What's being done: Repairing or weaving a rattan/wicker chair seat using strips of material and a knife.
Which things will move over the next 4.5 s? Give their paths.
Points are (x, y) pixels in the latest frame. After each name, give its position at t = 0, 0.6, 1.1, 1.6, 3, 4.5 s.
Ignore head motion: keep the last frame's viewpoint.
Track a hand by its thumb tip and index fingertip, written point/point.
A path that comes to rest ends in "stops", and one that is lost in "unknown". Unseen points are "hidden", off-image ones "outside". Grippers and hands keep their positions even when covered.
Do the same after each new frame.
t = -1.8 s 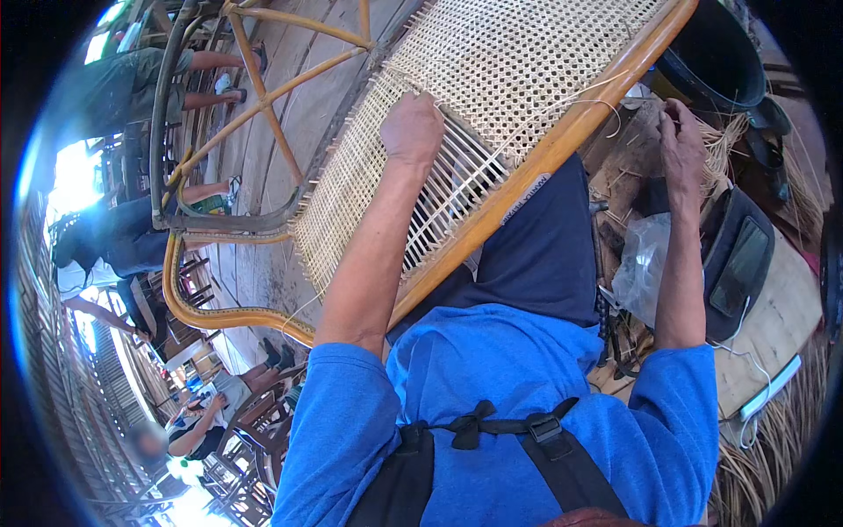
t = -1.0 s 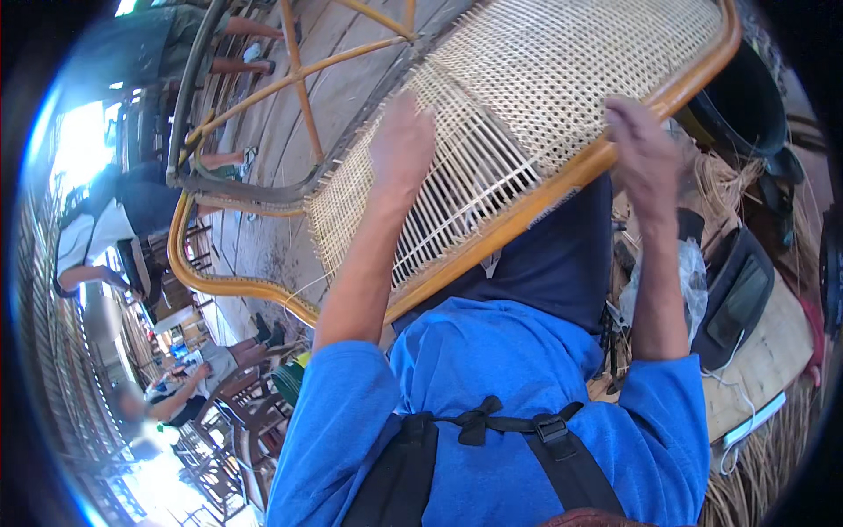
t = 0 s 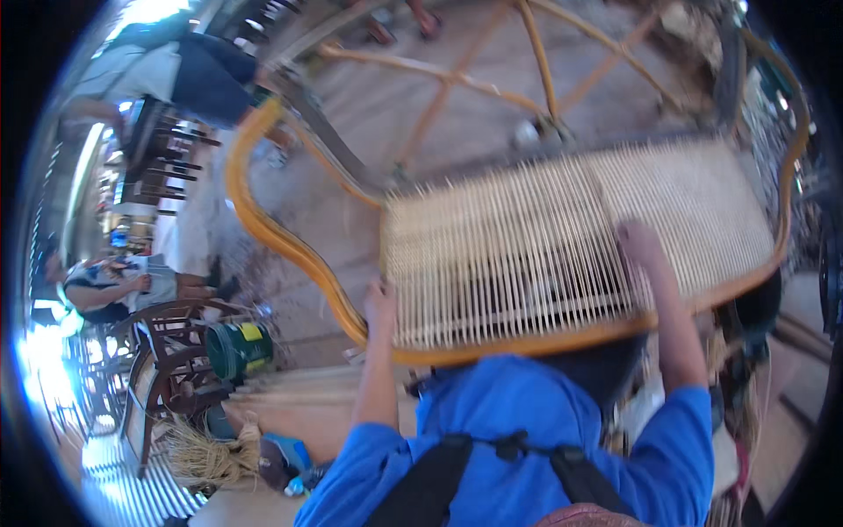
thin pale rattan strip: (474, 274) (457, 277) (466, 270) (464, 272) (439, 255) (451, 281)
pointed metal awl: hidden hidden hidden hidden (610, 438) (632, 244)
left hand: (389, 283)/(383, 285) (374, 269)/(376, 278) (360, 273)/(367, 282) (349, 278)/(355, 289) (373, 258)/(380, 264) (376, 276)/(378, 267)
right hand: (622, 233)/(624, 234) (619, 233)/(628, 231) (615, 231)/(622, 232) (616, 234)/(624, 237) (612, 445)/(612, 444) (643, 247)/(639, 244)

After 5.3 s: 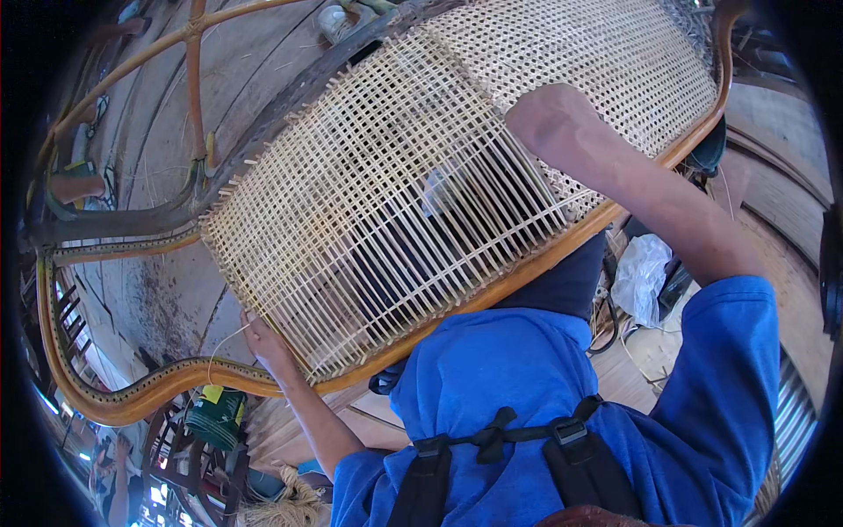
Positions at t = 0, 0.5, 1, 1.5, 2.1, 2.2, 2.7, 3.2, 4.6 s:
thin pale rattan strip: (329, 265) (324, 260) (324, 258) (316, 274) (347, 235) (348, 231) (353, 260) (331, 263) (356, 251)
pointed metal awl: (529, 108) (520, 99) (518, 106) (570, 65) (549, 95) (548, 96) (654, 146) (563, 127) (665, 237)
left hand: (250, 314)/(248, 304) (250, 316)/(251, 305) (238, 312)/(252, 314) (437, 216)/(440, 206) (515, 168)/(493, 130) (513, 166)/(496, 128) (501, 149)/(489, 118) (480, 142)/(473, 135) (486, 151)/(490, 125)
right hand: (533, 134)/(527, 133) (538, 70)/(536, 68) (506, 44)/(498, 69) (668, 22)/(600, 39) (605, 47)/(567, 61) (595, 46)/(561, 66) (696, 81)/(671, 75) (608, 66)/(575, 89) (713, 195)/(682, 204)

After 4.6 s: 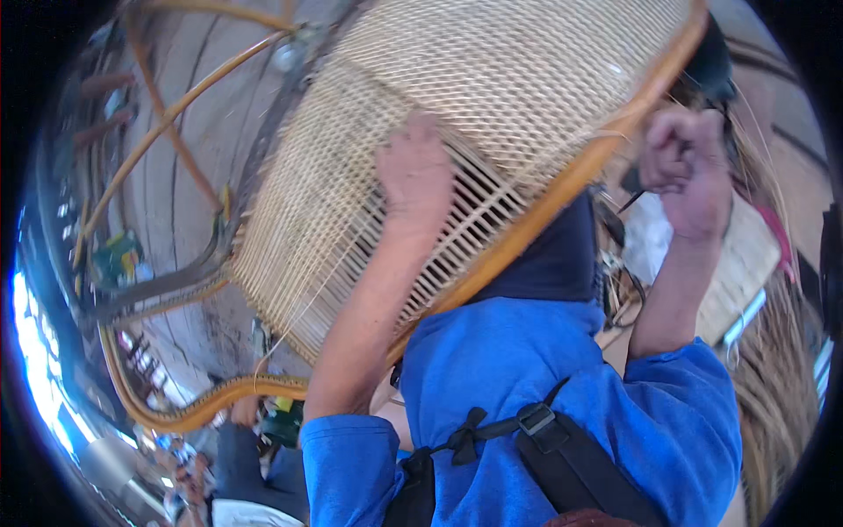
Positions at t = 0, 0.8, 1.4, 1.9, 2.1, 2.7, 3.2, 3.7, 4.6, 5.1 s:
thin pale rattan strip: (329, 277) (336, 273) (324, 283) (323, 283) (321, 276) (320, 292) (332, 245) (332, 254) (302, 250) (310, 237)
pointed metal awl: (637, 196) (621, 179) hidden hidden hidden hidden hidden hidden hidden hidden
left hand: (429, 151)/(427, 123) (419, 149)/(419, 121) (427, 153)/(424, 123) (440, 153)/(431, 121) (444, 149)/(433, 120) (307, 329)/(292, 322) (292, 305)/(302, 298) (289, 325)/(297, 322) (280, 331)/(295, 318) (287, 325)/(301, 314)
right hand: (692, 124)/(652, 147) (631, 170)/(628, 166) (534, 105)/(530, 104) (439, 93)/(445, 92) (444, 96)/(448, 94) (453, 84)/(462, 83) (473, 49)/(476, 45) (649, 197)/(646, 206) (623, 260)/(619, 256) (564, 307)/(564, 304)

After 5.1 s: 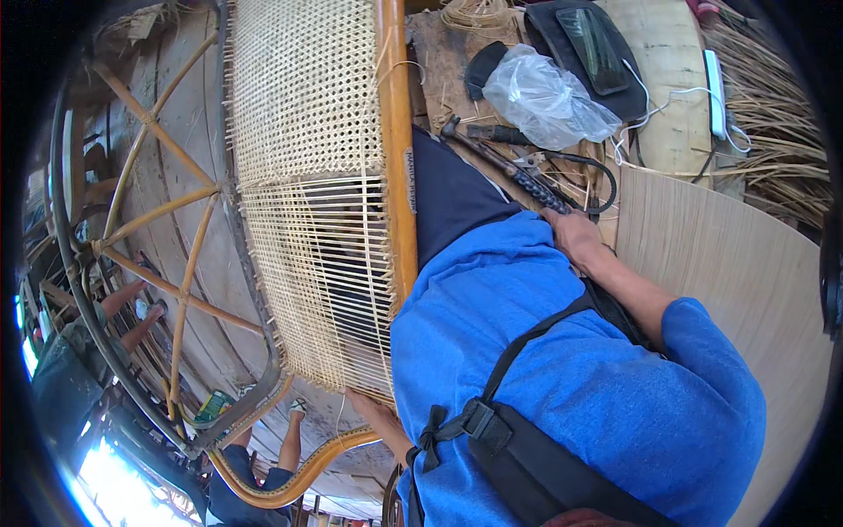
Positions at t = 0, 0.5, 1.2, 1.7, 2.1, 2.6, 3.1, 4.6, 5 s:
thin pale rattan strip: (335, 310) (349, 311) (345, 318) (366, 322) (367, 322) (371, 321) (365, 325) (339, 334) (341, 336)
knife with dark wrapped handle: (547, 198) (510, 213) (411, 257) (326, 194) (288, 224) (327, 270) (311, 257) (323, 192) (318, 195)
left hand: (346, 382)/(357, 369) (354, 381)/(363, 375) (354, 383)/(355, 386) (354, 385)/(359, 387) (354, 390)/(360, 390) (358, 390)/(364, 389) (354, 394)/(363, 394) (317, 216)/(313, 217) (316, 212)/(317, 216)
right hand: (545, 224)/(547, 221) (571, 199)/(570, 190) (419, 264)/(411, 257) (336, 186)/(336, 177) (309, 225)/(312, 201) (333, 264)/(337, 234) (309, 232)/(304, 213) (333, 186)/(341, 171) (329, 187)/(339, 178)

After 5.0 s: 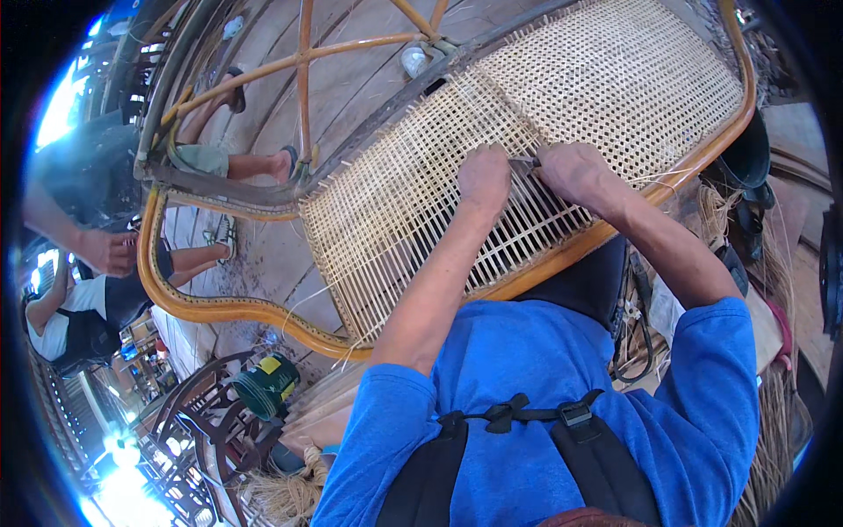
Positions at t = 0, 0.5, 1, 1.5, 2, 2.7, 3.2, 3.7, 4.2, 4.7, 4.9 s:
knife with dark wrapped handle: (533, 162) (546, 158) (557, 156) (557, 147) (568, 145) (557, 184) (502, 160) (455, 192) (441, 199) (400, 227) (418, 262)
left hand: (501, 160)/(496, 161) (512, 154)/(508, 155) (516, 148)/(514, 150) (523, 153)/(517, 149) (562, 193)/(543, 163) (411, 273)/(402, 256) (333, 283)/(339, 285) (337, 279)/(329, 271) (344, 276)/(356, 278) (345, 265)/(348, 268) (346, 263)/(349, 266)
right hand: (545, 169)/(552, 172) (554, 169)/(564, 165) (563, 166)/(576, 161) (566, 155)/(577, 151) (576, 154)/(584, 142) (574, 190)/(570, 180) (500, 169)/(516, 158) (469, 206)/(486, 200) (441, 208)/(459, 195) (410, 237)/(419, 227) (408, 241)/(409, 233)

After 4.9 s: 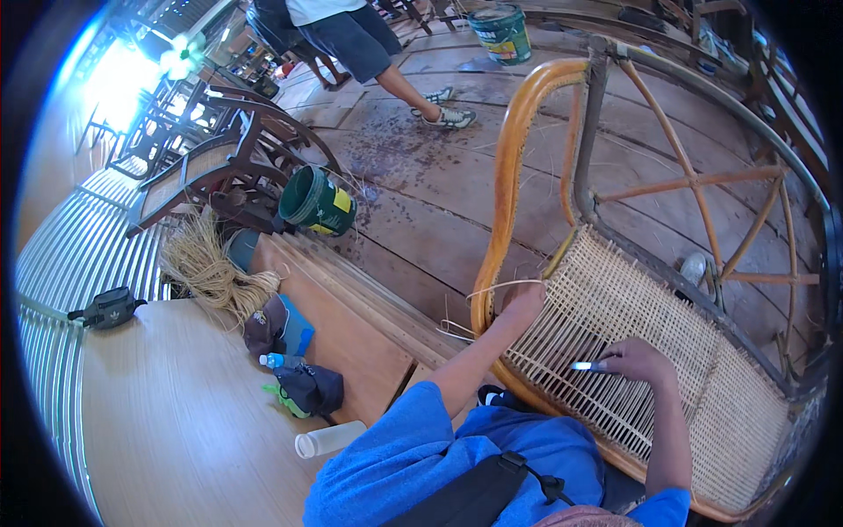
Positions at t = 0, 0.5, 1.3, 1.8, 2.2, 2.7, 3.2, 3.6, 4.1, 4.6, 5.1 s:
knife with dark wrapped handle: (595, 366) (575, 352) (568, 329) (575, 321) (623, 332) (618, 337) (608, 325) (579, 341) (652, 405) (642, 383) (654, 371)
left hand: (545, 285)/(538, 286) (541, 282)/(532, 285) (534, 280)/(531, 277) (533, 278)/(519, 297) (530, 276)/(517, 293) (530, 275)/(518, 296) (528, 280)/(519, 297) (529, 281)/(524, 293) (560, 332)/(559, 315) (618, 351)/(620, 345) (614, 352)/(616, 349)
right hand: (614, 355)/(614, 349) (591, 346)/(589, 347) (581, 318)/(586, 324) (582, 319)/(586, 322) (622, 341)/(632, 349) (614, 334)/(620, 343) (614, 329)/(614, 337) (597, 325)/(601, 335) (662, 400)/(663, 402) (654, 378)/(654, 384) (662, 374)/(660, 382)

